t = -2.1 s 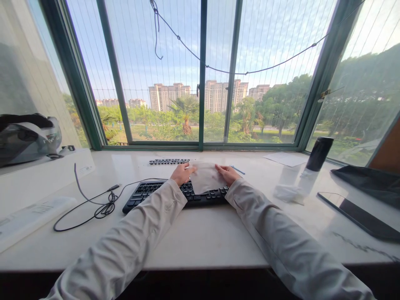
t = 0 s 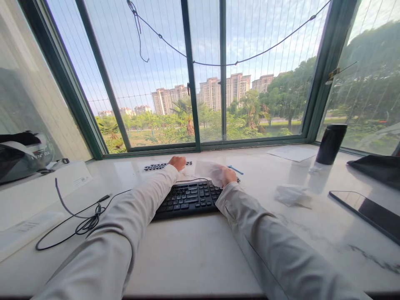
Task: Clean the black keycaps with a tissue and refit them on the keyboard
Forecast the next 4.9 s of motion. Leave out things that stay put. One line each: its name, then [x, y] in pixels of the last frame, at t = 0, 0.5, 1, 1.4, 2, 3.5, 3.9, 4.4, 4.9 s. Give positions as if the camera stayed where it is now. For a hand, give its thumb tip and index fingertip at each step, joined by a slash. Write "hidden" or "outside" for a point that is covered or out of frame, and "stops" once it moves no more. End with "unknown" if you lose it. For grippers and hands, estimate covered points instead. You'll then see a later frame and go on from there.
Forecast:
white tissue: [209, 171] [208, 171] [202, 181] [200, 181] [197, 186] [200, 184] [202, 185] [202, 184] [205, 182]
black keycap: hidden [195, 151] [196, 175] [195, 177] [196, 180] [198, 180] [196, 181] [195, 179] [196, 177]
left hand: [187, 165]/[185, 167] [195, 155]/[197, 152] [191, 179]/[197, 177] [190, 182]/[195, 179] [196, 182]/[197, 180] [198, 184]/[194, 182] [198, 186]/[197, 180] [198, 183]/[197, 178] [197, 180]/[196, 174]

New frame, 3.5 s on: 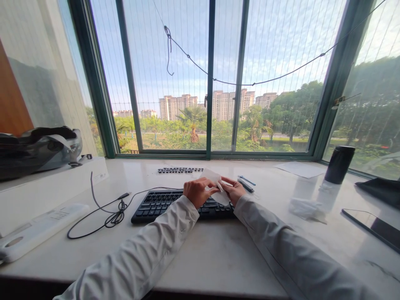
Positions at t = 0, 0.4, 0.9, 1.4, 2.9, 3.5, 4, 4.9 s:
white tissue: [219, 190] [221, 191] [220, 190] [221, 189] hidden [216, 198] stops
black keycap: [217, 186] [216, 186] [216, 185] [216, 183] [208, 182] [202, 197] stops
left hand: [219, 190]/[213, 187] [218, 191]/[216, 186] [219, 188]/[217, 184] [218, 186]/[216, 180] [210, 187]/[211, 176] [202, 199]/[206, 195] stops

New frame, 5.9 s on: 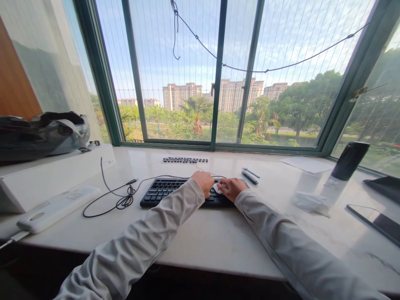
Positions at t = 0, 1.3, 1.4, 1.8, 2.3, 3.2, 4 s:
left hand: [209, 193]/[210, 189] [209, 190]/[209, 185] [208, 188]/[208, 185] [203, 187]/[208, 186] [204, 186]/[209, 186] [206, 188]/[208, 184] [207, 194]/[208, 192]

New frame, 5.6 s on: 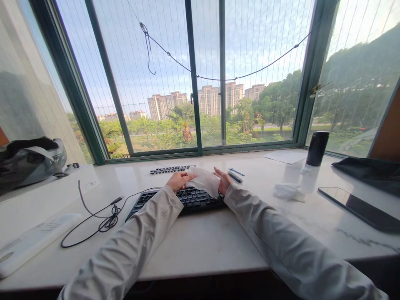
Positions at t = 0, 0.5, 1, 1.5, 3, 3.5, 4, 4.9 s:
white tissue: [204, 181] [201, 188] [214, 180] [211, 183] [207, 190] stops
left hand: [199, 175]/[195, 180] [196, 177]/[193, 175] [179, 178]/[176, 178] [184, 171]/[182, 170] [205, 180]/[206, 180] [207, 181]/[206, 174] [206, 180]/[203, 177] [204, 180]/[204, 176]

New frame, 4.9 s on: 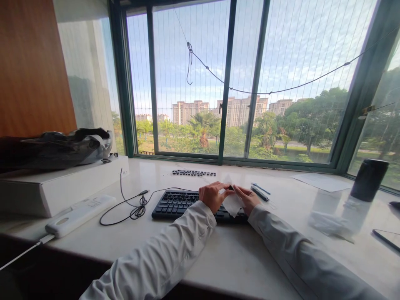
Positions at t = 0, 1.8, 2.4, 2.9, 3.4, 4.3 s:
left hand: [231, 190]/[230, 186] [232, 194]/[230, 189] [233, 196]/[232, 186] [237, 198]/[234, 185] [233, 192]/[232, 186] [234, 191]/[234, 187]
right hand: [233, 186]/[229, 187] [233, 186]/[226, 193] [230, 191]/[226, 194] [232, 187]/[230, 196] unknown

